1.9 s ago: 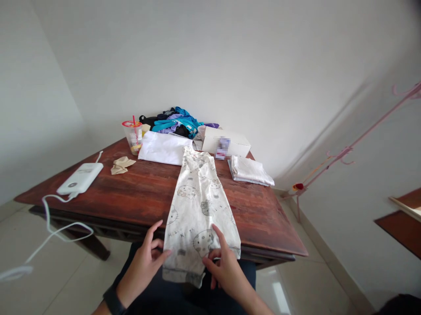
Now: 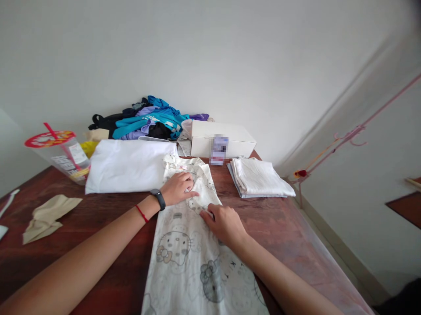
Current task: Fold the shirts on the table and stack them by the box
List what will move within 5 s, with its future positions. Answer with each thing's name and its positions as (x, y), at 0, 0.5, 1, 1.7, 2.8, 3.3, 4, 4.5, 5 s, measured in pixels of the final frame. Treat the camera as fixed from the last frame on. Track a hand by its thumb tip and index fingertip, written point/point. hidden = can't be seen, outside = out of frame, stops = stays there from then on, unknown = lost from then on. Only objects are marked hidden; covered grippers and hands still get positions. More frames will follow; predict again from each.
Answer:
left hand: (200, 193)/(189, 192) (159, 163)/(164, 155) (174, 168)/(166, 169) (176, 168)/(169, 170) (177, 163)/(175, 168) (177, 166)/(173, 169) (169, 163)/(168, 165) (172, 170)/(166, 153) (198, 193)/(202, 183)
right hand: (203, 212)/(207, 217) (206, 216)/(192, 208) (204, 212)/(199, 212) (206, 212)/(198, 212) (206, 214)/(198, 213) (176, 167)/(176, 164) (172, 175)/(170, 171) (173, 194)/(169, 181) (204, 187)/(202, 178)

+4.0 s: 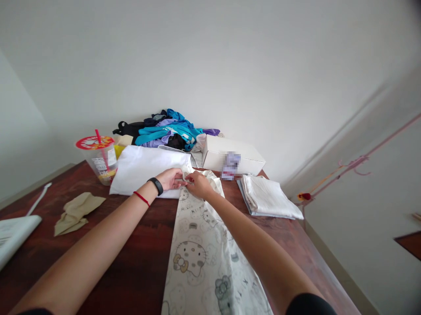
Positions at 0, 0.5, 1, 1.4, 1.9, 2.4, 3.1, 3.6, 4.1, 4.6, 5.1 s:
left hand: (187, 173)/(185, 175) (188, 179)/(184, 163) (211, 205)/(215, 195) (208, 199)/(213, 193) (210, 182)/(211, 182) (210, 176)/(208, 177) (212, 177)/(211, 178) (216, 184)/(217, 181) (214, 184)/(217, 183) (219, 194)/(218, 182) (224, 195)/(222, 185)
right hand: (187, 184)/(185, 180) (189, 203)/(185, 190) (216, 200)/(214, 190) (215, 187)/(216, 180) (222, 184)/(220, 186) (214, 182)/(214, 182) (211, 179)/(211, 178) (218, 184)/(217, 179) (220, 196)/(223, 191) (229, 223)/(232, 212) (254, 271)/(259, 279)

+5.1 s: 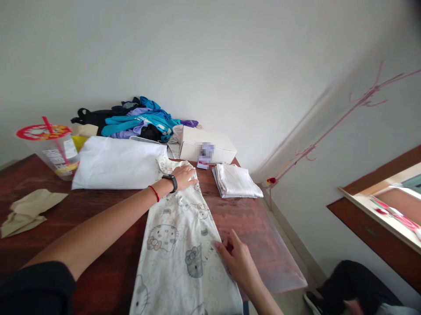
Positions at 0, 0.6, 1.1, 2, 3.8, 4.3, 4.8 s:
white Hello Kitty print shirt: (182, 236) (182, 241) (183, 250) outside (182, 248) (183, 236) (184, 280)
left hand: (198, 183)/(197, 174) (199, 216)/(196, 213) (200, 225)/(207, 211) outside unknown
right hand: (218, 241)/(223, 246) (224, 248)/(224, 249) (227, 268)/(226, 254) outside (223, 220)/(218, 222) (212, 218)/(211, 212) (222, 278)/(218, 235)

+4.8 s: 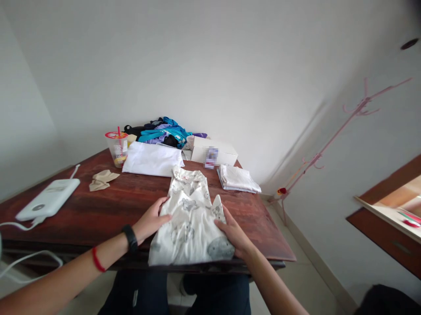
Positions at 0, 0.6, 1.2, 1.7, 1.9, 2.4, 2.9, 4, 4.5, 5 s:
white Hello Kitty print shirt: (191, 222) (191, 228) (191, 208) (193, 209) (192, 210) (190, 221) (188, 225) (188, 236) (189, 240) (193, 215)
left hand: (175, 215)/(172, 200) (161, 190)/(158, 179) (166, 201)/(156, 192) (175, 216)/(172, 219) (174, 221)/(171, 218) (161, 256)/(163, 237) (149, 257)/(169, 239) (158, 238)/(180, 233) (165, 252)/(180, 238) (175, 205)/(180, 207)
right hand: (215, 221)/(216, 203) (223, 200)/(226, 185) (213, 196)/(217, 190) (217, 218)/(217, 208) (219, 221)/(217, 212) (217, 249)/(215, 235) (223, 267)/(210, 243) (213, 257)/(203, 236) (212, 267)/(203, 245) (217, 208)/(210, 213)

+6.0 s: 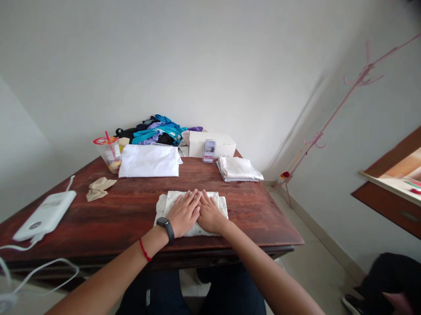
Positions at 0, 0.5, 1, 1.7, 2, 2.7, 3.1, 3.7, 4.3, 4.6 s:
white Hello Kitty print shirt: (191, 214) (193, 215) (192, 220) (191, 234) (192, 241) (199, 239) (206, 243) (237, 211) (250, 153) (251, 151)
left hand: (197, 207)/(202, 192) (198, 209)/(196, 193) (197, 217)/(195, 198) (196, 233)/(198, 209) (196, 245)/(201, 217) (158, 241)/(157, 227) unknown
right hand: (196, 211)/(191, 193) (206, 212)/(209, 198) (226, 213)/(224, 211) (222, 244)/(222, 247) (223, 251)/(209, 250) (222, 237)/(219, 232) (230, 236)/(224, 227) (262, 209)/(256, 205) (263, 150)/(262, 149) (263, 149)/(262, 151)

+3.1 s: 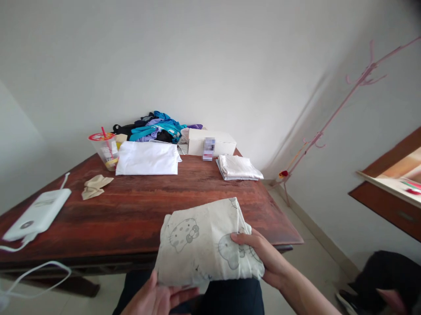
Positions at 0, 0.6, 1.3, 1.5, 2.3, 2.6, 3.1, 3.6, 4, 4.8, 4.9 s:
white Hello Kitty print shirt: (205, 244) (237, 211) (251, 152) (251, 150) (237, 164) (240, 166) stops
right hand: (231, 237)/(223, 228) (263, 209)/(257, 205) (264, 149)/(263, 149) (263, 148)/(262, 150) (242, 157)/(243, 152) (232, 164)/(235, 156) (224, 164)/(223, 159) (196, 184)/(191, 183) (198, 183)/(194, 185) (195, 188)/(192, 190) (194, 189)/(191, 191)

